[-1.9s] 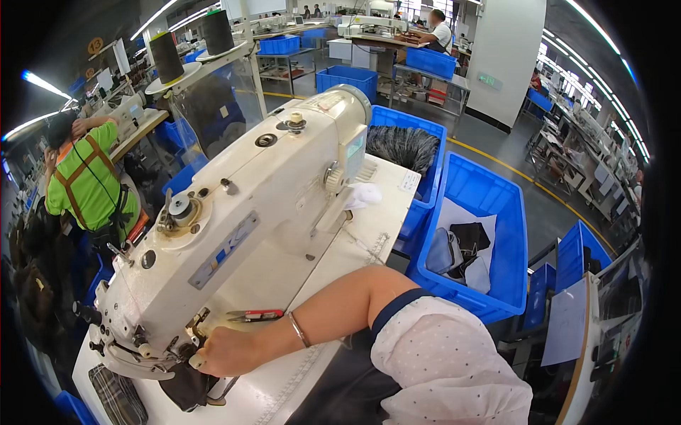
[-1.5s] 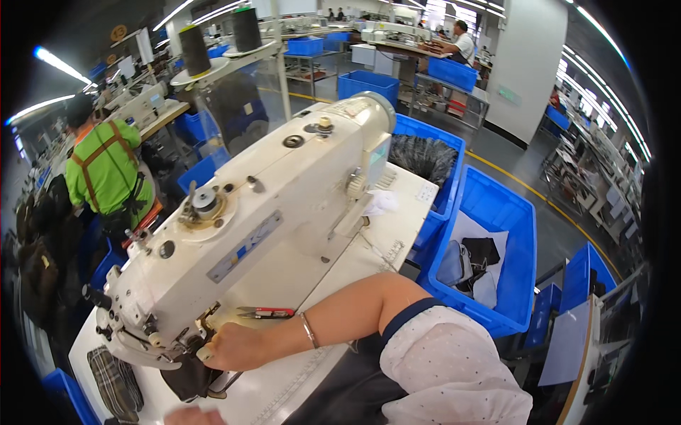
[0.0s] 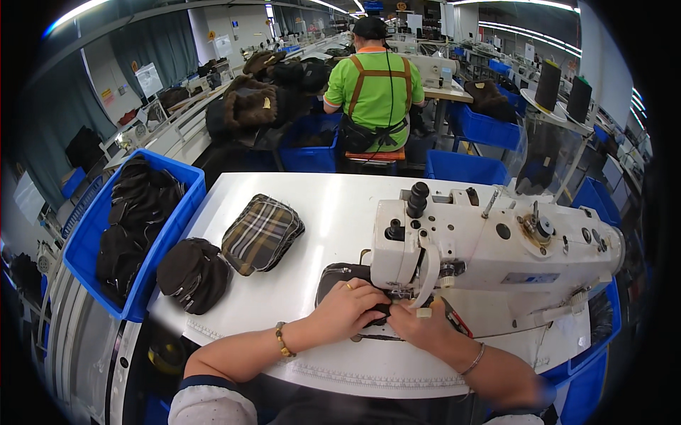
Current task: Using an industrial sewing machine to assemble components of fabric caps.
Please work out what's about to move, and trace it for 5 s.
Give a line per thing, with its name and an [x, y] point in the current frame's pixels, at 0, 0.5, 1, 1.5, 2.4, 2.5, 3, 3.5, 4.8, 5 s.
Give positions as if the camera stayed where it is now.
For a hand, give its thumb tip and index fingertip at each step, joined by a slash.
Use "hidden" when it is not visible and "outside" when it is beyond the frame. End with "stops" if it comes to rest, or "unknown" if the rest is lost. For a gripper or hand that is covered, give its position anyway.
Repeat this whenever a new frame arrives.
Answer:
dark brown fabric panel with zipper: [347, 289] [348, 285] [345, 289] [342, 274] [345, 268] stops
right hand: [397, 315]/[402, 321] [390, 322]/[394, 322] [388, 344]/[382, 329] [397, 331]/[387, 312] [394, 309]/[391, 303] [397, 310]/[396, 305] [403, 326]/[394, 313] [390, 310]/[385, 302] [395, 332]/[386, 317] [393, 327]/[387, 312]

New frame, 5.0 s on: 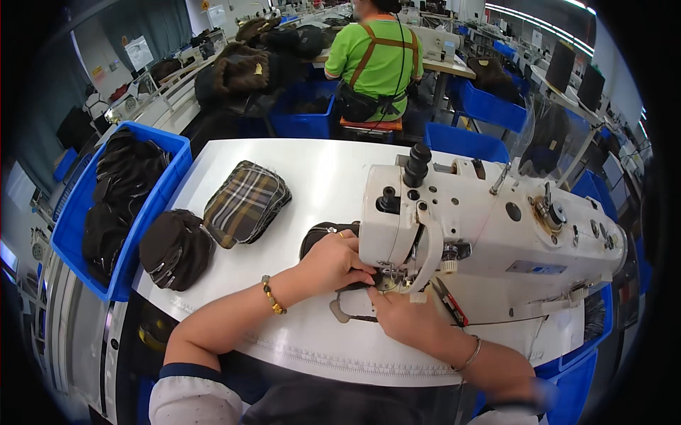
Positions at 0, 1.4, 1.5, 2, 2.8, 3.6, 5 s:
dark brown fabric panel with zipper: [333, 241] [342, 245] [343, 244] [342, 244] [340, 247] [338, 248] [331, 271]
left hand: [370, 284]/[373, 273] [373, 287]/[375, 277] [372, 286]/[377, 275] [372, 288]/[377, 275] [376, 280]/[377, 273] [370, 281]/[375, 268] [369, 277]/[374, 257]
right hand: [384, 307]/[378, 291] [391, 311]/[377, 299] [393, 310]/[381, 297] [396, 308]/[388, 292] [398, 295]/[391, 286] [420, 290]/[394, 282] [388, 299]/[385, 291]

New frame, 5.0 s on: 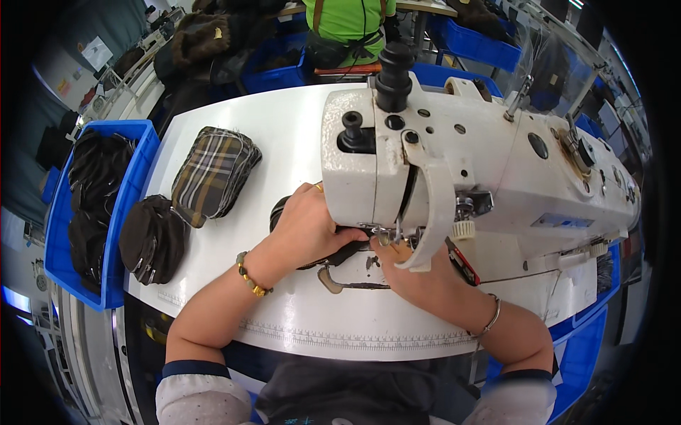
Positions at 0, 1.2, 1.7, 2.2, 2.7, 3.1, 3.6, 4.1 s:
dark brown fabric panel with zipper: [317, 234] [327, 273] [328, 269] [329, 246] [327, 246] [328, 246] [331, 239] [324, 234]
left hand: [361, 236]/[363, 212] [362, 235]/[363, 214] [355, 230]/[357, 214] [338, 289]/[358, 266] [341, 286]/[356, 273] [347, 289]/[364, 275] [352, 262]/[362, 249] [340, 263]/[354, 257]
right hand: [387, 258]/[382, 249] [397, 264]/[386, 239] [354, 300]/[375, 284] [357, 320]/[375, 280] [374, 315]/[378, 307] [377, 317]/[380, 312] [380, 287]/[387, 289] [377, 297]/[379, 287]

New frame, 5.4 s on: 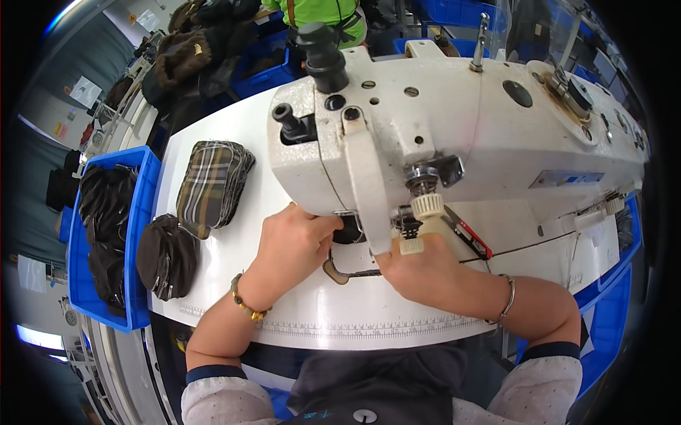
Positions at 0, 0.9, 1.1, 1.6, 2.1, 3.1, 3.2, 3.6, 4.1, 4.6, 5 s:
dark brown fabric panel with zipper: [338, 227] [317, 224] [314, 221] [312, 224] [330, 253] [328, 236] [333, 251] [309, 225] [306, 210] [298, 218] [294, 215]
left hand: [315, 232]/[330, 228] [347, 250]/[357, 225] [345, 260]/[364, 237] [349, 261]/[368, 237] [324, 253]/[346, 237] [322, 249]/[342, 233] [333, 252]/[358, 238] [338, 255]/[366, 242] [347, 265]/[367, 237] [358, 250]/[366, 226] [347, 249]/[358, 229]
right hand: [394, 264]/[383, 247] [389, 264]/[373, 244] [386, 271]/[377, 258] [383, 273]/[378, 261] [354, 274]/[357, 268] [344, 267]/[346, 268] [365, 271]/[361, 264] [386, 277]/[366, 256] [377, 262]/[371, 252] [388, 259]/[385, 255] [389, 265]/[370, 238]

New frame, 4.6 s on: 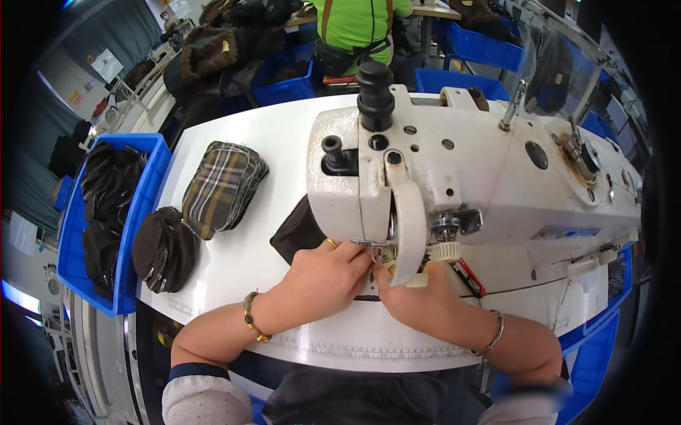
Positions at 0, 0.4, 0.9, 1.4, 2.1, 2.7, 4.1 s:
dark brown fabric panel with zipper: [306, 234] [304, 231] [305, 243] [315, 254] [331, 250] [332, 253] [322, 253]
left hand: [361, 274]/[373, 252] [351, 272]/[365, 254] [363, 283]/[371, 264] [346, 306]/[378, 274] [323, 276]/[324, 276] [352, 287]/[365, 266] [356, 290]/[367, 271]
right hand: [387, 286]/[385, 281] [388, 292]/[374, 264] [396, 290]/[381, 266] [387, 300]/[376, 279] [383, 297]/[384, 297] [376, 310]/[364, 290] [380, 320]/[372, 299]

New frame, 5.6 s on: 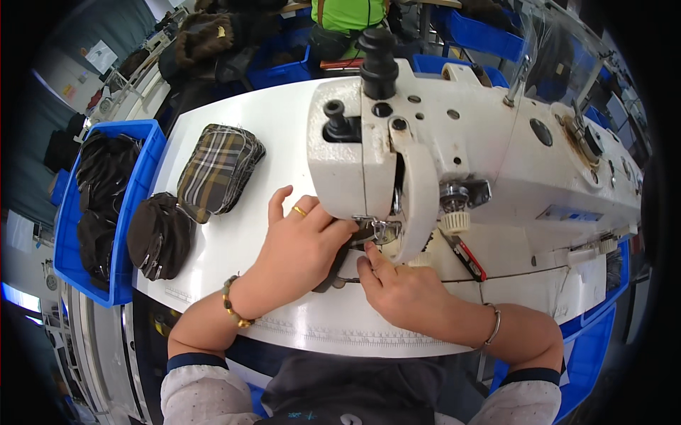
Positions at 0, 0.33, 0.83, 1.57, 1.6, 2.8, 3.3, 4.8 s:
dark brown fabric panel with zipper: [335, 253] [318, 233] [328, 227] [351, 203] [350, 202] [344, 198] [348, 201] [314, 234]
left hand: [338, 243]/[342, 229] [354, 257]/[362, 232] [366, 244]/[363, 238] [395, 241]/[393, 232] [401, 241]/[399, 231] [395, 234]/[392, 225] [400, 232]/[402, 219] [353, 261]/[366, 251]
right hand: [379, 284]/[369, 260] [377, 279]/[370, 264] [381, 275]/[374, 256] [402, 262]/[395, 249] [405, 263]/[398, 249] [404, 249]/[415, 237] [406, 263]/[406, 249] [373, 293]/[366, 273]

